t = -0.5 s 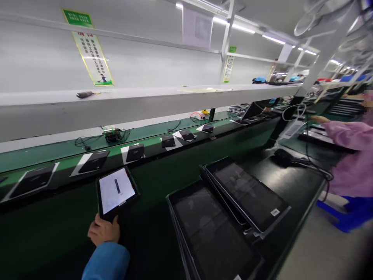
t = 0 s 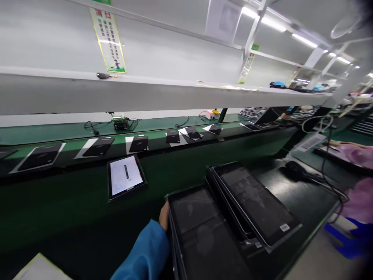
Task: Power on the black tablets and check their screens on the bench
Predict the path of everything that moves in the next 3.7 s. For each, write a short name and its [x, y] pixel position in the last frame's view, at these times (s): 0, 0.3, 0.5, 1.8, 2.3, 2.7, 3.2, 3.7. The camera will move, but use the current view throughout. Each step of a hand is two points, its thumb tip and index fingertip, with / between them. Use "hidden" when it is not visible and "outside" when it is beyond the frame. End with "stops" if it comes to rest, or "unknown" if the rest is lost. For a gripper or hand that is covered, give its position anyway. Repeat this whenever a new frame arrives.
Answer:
black tablet: [181, 248] [160, 260] [143, 269] [143, 272] outside outside outside outside

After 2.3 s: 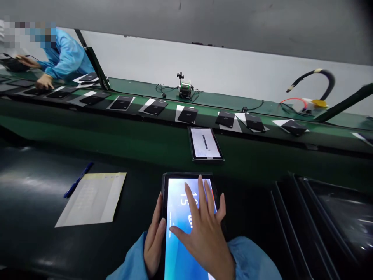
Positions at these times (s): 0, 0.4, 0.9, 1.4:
left hand: [163, 218]/[157, 198] [164, 228]/[159, 198] [169, 240]/[158, 203] [169, 231]/[157, 201]
right hand: [176, 222]/[192, 185] [208, 188]/[208, 171] [171, 174]/[168, 175] [171, 173]/[168, 176]

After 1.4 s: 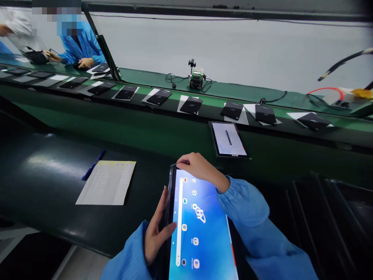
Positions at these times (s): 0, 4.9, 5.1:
black tablet: [201, 223] [217, 233] [227, 192]
left hand: [175, 218]/[165, 189] [170, 244]/[174, 210] [181, 197]/[182, 173]
right hand: [179, 164]/[176, 167] [244, 259]/[242, 232] [250, 216]/[250, 199]

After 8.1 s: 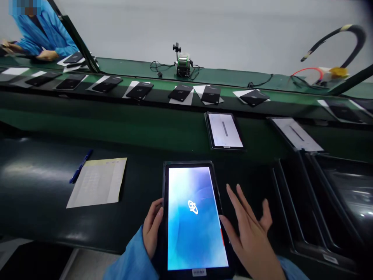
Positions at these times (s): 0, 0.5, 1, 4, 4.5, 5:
black tablet: [194, 217] [193, 218] [192, 218] [196, 234] [194, 224] [216, 191]
left hand: [162, 208]/[165, 201] [168, 216]/[167, 200] [174, 215]/[166, 200] [164, 204]/[167, 213] [156, 217]/[165, 210] [185, 188]/[191, 179]
right hand: [219, 216]/[227, 189] [176, 167]/[173, 165] [170, 163]/[168, 165] [246, 220]/[235, 214] [239, 191]/[232, 172] [249, 200]/[239, 185]

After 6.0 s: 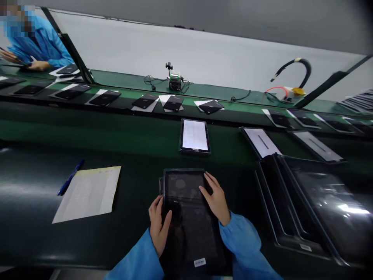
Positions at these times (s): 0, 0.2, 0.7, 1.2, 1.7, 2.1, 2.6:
black tablet: [191, 218] [190, 220] [183, 220] [181, 219] [181, 217] stops
left hand: [166, 210]/[163, 197] [168, 208]/[166, 199] [157, 207]/[157, 200] unknown
right hand: [201, 185]/[202, 172] [202, 186]/[203, 176] [194, 185]/[196, 174] [186, 203]/[189, 183] [164, 179]/[164, 169] [157, 174]/[157, 172] [161, 170]/[160, 175]

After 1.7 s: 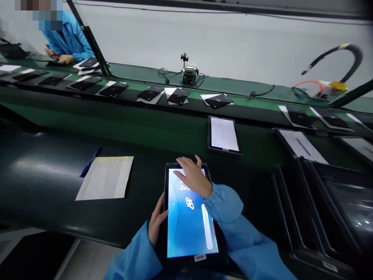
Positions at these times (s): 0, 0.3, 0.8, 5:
black tablet: [191, 212] [192, 210] [192, 210] [236, 137]
left hand: [168, 208]/[165, 192] [187, 215]/[166, 190] [170, 217]/[168, 191] [169, 177]/[167, 177]
right hand: [175, 173]/[176, 162] [168, 167]/[168, 165] [173, 163]/[171, 168] [209, 192]/[211, 178]

